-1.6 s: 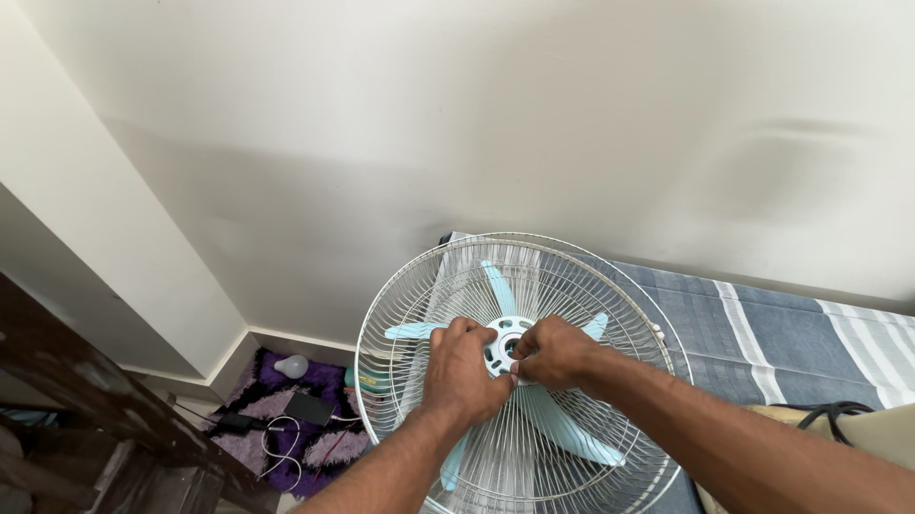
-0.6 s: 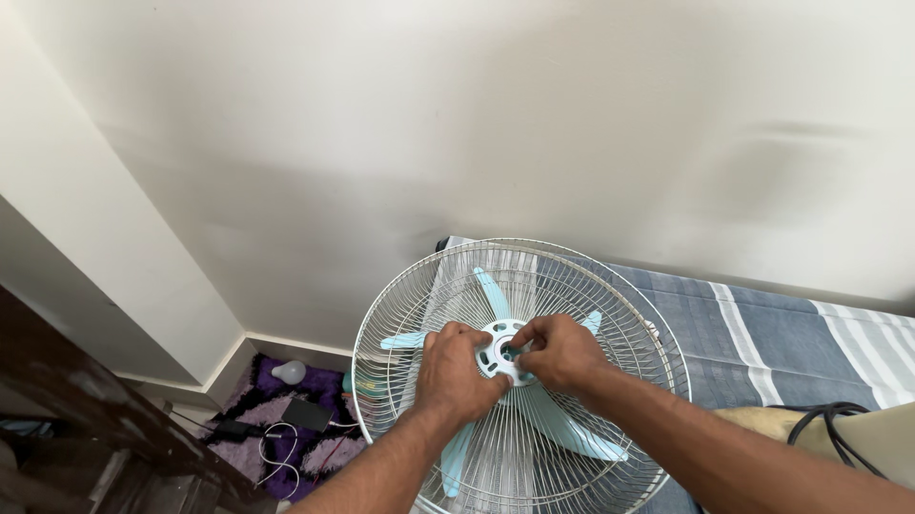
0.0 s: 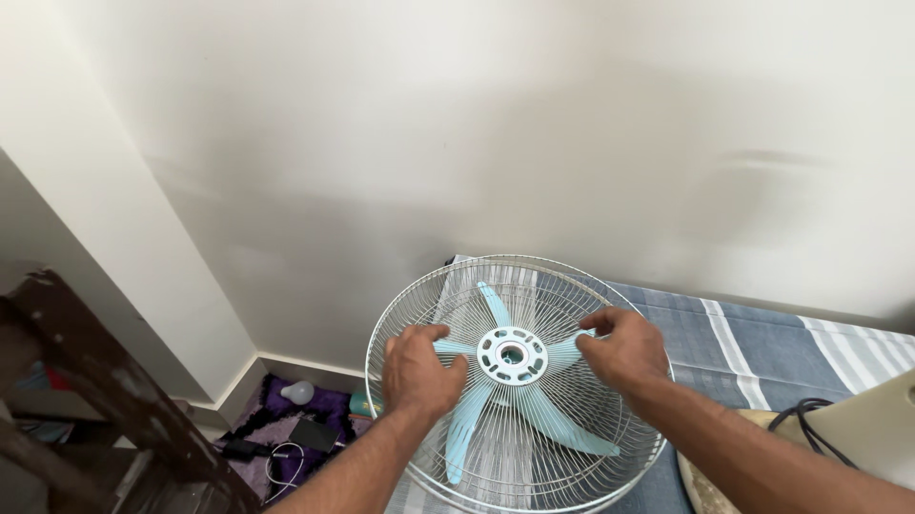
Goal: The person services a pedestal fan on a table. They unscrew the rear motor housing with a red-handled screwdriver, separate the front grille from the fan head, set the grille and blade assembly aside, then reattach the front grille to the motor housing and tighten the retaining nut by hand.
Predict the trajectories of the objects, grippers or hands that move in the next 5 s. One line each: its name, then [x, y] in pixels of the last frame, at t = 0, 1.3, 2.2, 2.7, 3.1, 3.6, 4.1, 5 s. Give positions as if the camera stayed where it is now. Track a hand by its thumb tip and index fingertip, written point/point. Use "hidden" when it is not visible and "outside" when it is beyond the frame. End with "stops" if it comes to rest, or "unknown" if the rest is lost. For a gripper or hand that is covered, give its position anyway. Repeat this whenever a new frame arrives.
wire fan grille with pale blue hub ring: [512, 356] [510, 352] [521, 331] [522, 331] [525, 324] [535, 309] [583, 351] [781, 456]
left hand: [464, 363]/[443, 333] [401, 394]/[388, 384] [393, 376]/[372, 356] [387, 382]/[367, 357] [388, 377]/[366, 349] [367, 375]/[341, 354] [352, 401]/[385, 411] [361, 460]/[430, 465]
right hand: [588, 345]/[588, 327] [658, 385]/[657, 364] [681, 378]/[683, 355] [685, 387]/[685, 363] [689, 382]/[692, 360] [719, 365]/[725, 336] [817, 370]/[800, 376] outside

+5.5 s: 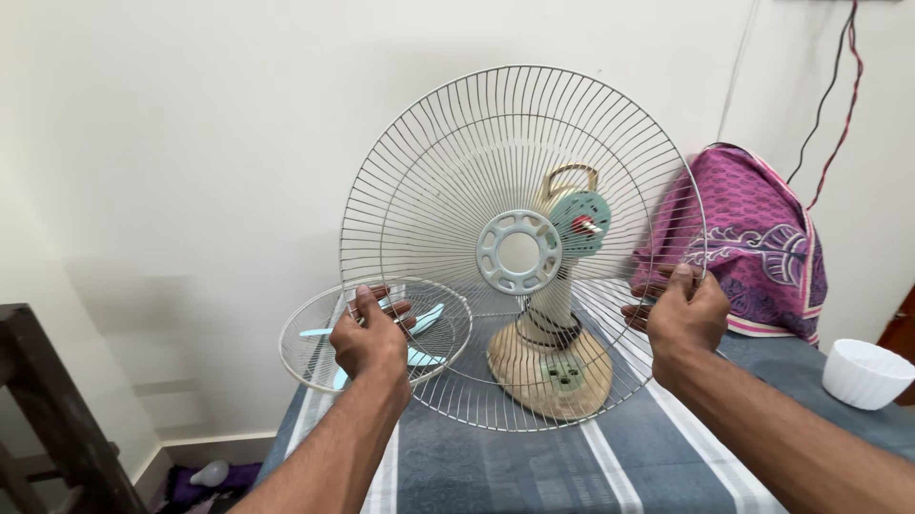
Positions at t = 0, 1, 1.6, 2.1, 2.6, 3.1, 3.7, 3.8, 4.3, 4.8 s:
wire fan grille with pale blue hub ring: [519, 253] [616, 239] [605, 234] [592, 231] [585, 227] stops
left hand: [360, 289]/[386, 295] [475, 286]/[488, 291] [473, 275]/[487, 277] [467, 272]/[479, 275] [464, 266]/[477, 269] [467, 266]/[480, 269] [463, 265]/[478, 270] [463, 265]/[477, 270] [463, 261]/[475, 272] [464, 265]/[470, 278]
right hand: [685, 263]/[666, 278] [757, 244]/[729, 255] [738, 240]/[718, 253] [719, 235]/[705, 253] [705, 230]/[693, 248] [702, 232]/[688, 247] [700, 231]/[681, 246] [698, 232]/[683, 249] [700, 236]/[680, 252] [697, 239]/[679, 254]

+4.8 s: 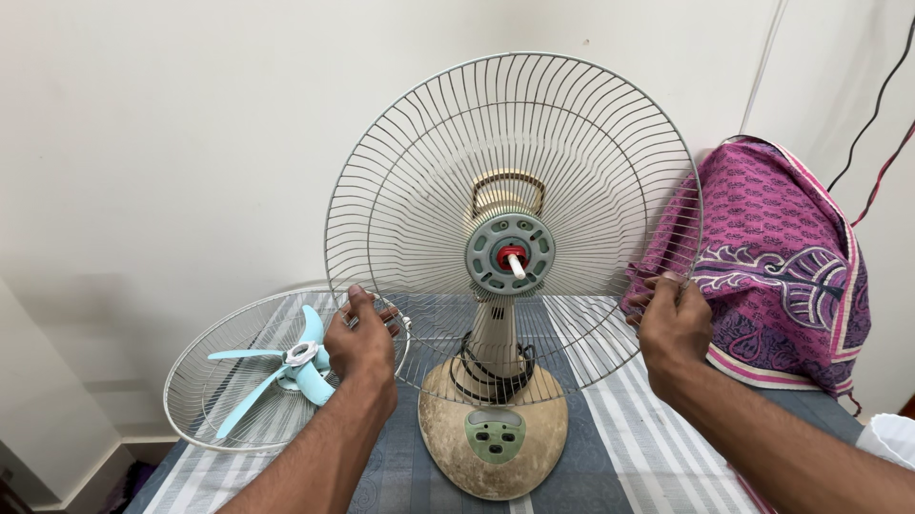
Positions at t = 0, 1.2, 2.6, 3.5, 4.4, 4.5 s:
left hand: [356, 295]/[373, 309] [371, 322]/[344, 331] [468, 383]/[465, 375] [471, 401]/[478, 390] [237, 441]/[266, 426] [219, 445]/[251, 428]
right hand: [670, 274]/[649, 289] [641, 306]/[667, 308] [623, 359]/[630, 349] [606, 389]/[620, 359] [402, 444]/[435, 409] [382, 448]/[412, 414]

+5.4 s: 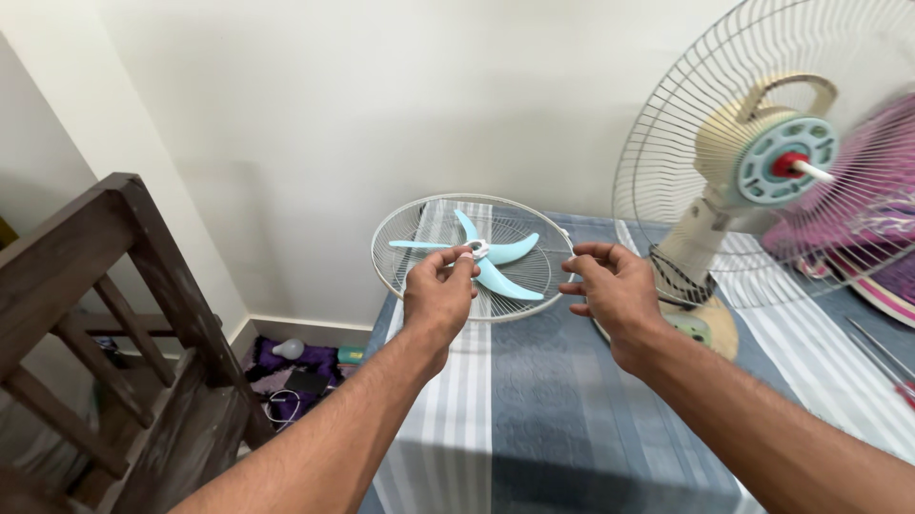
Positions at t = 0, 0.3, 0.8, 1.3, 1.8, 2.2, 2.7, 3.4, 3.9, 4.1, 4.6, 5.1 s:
white plastic retaining nut: [476, 248] [476, 248] [476, 248] [476, 248] [478, 251] [478, 252] [477, 225] [483, 242] [505, 257] [507, 262] [556, 264] [703, 245]
left hand: [470, 258]/[472, 256] [462, 246]/[466, 245] [462, 236]/[460, 235] [458, 239]/[459, 239] [463, 242]/[464, 244] [459, 246]/[459, 241] [460, 224]/[446, 228] [468, 247]/[468, 242] [487, 261]/[491, 251] [487, 264]/[494, 251] [536, 270]/[537, 256] [681, 251]/[674, 234]
right hand: [576, 263]/[574, 253] [547, 251]/[547, 242] [525, 242]/[524, 238] [496, 247]/[502, 244] [478, 262]/[492, 244] [476, 266]/[488, 247] [470, 234]/[487, 218] [476, 259]/[494, 234] [496, 282]/[522, 243] [497, 289]/[527, 247] [567, 280]/[582, 254] [720, 262]/[724, 238]

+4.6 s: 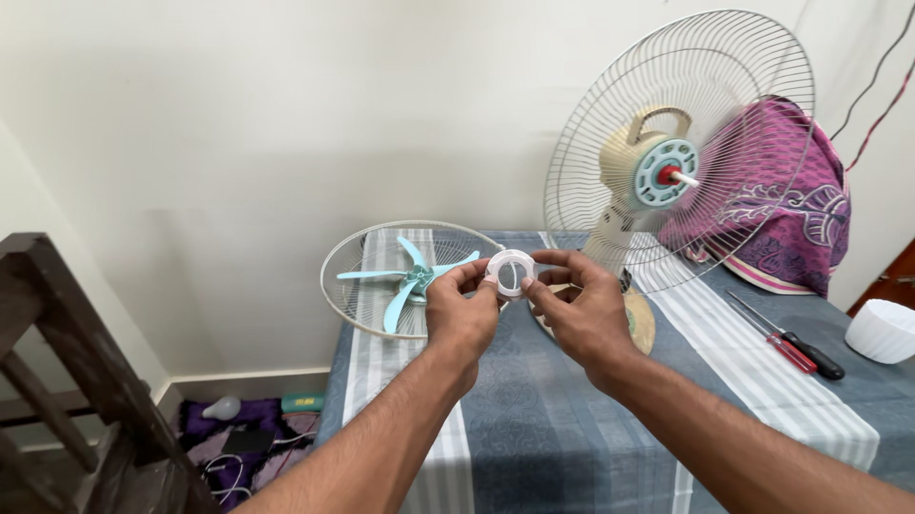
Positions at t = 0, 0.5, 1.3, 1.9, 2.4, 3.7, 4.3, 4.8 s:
white plastic retaining nut: [510, 273] [619, 244] [690, 199] [669, 185] [672, 177] stops
left hand: [494, 281]/[492, 269] [604, 250]/[597, 238] [674, 206]/[664, 195] [654, 189]/[645, 181] [666, 182]/[648, 171] [673, 169]/[671, 161] [653, 196]/[637, 191] [652, 184]/[641, 174]
right hand: [522, 285]/[530, 262] [634, 256]/[633, 237] [706, 205]/[702, 184] [683, 194]/[683, 174] [681, 184]/[682, 164] [671, 194]/[677, 193] [678, 166]/[674, 157] [684, 169]/[682, 166]

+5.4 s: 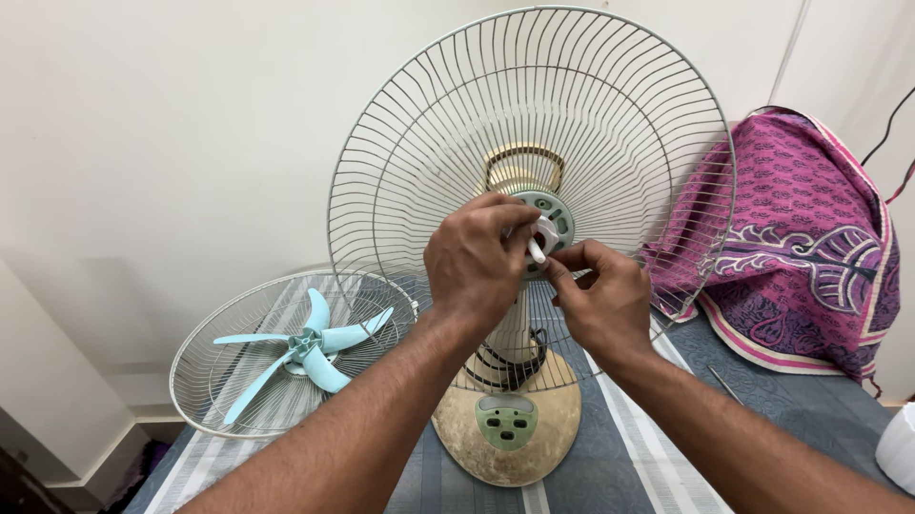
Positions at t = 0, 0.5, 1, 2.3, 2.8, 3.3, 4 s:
left hand: [529, 226]/[532, 217] [512, 269]/[500, 266] [507, 250]/[497, 241] [514, 261]/[503, 262] [515, 234]/[511, 225] [519, 238]/[516, 222] [515, 259]/[510, 266]
right hand: [547, 263]/[553, 265] [540, 219]/[543, 210] [548, 236]/[556, 233] [542, 227]/[540, 213] [550, 252]/[556, 249] [550, 256]/[558, 251] [539, 224]/[538, 215]

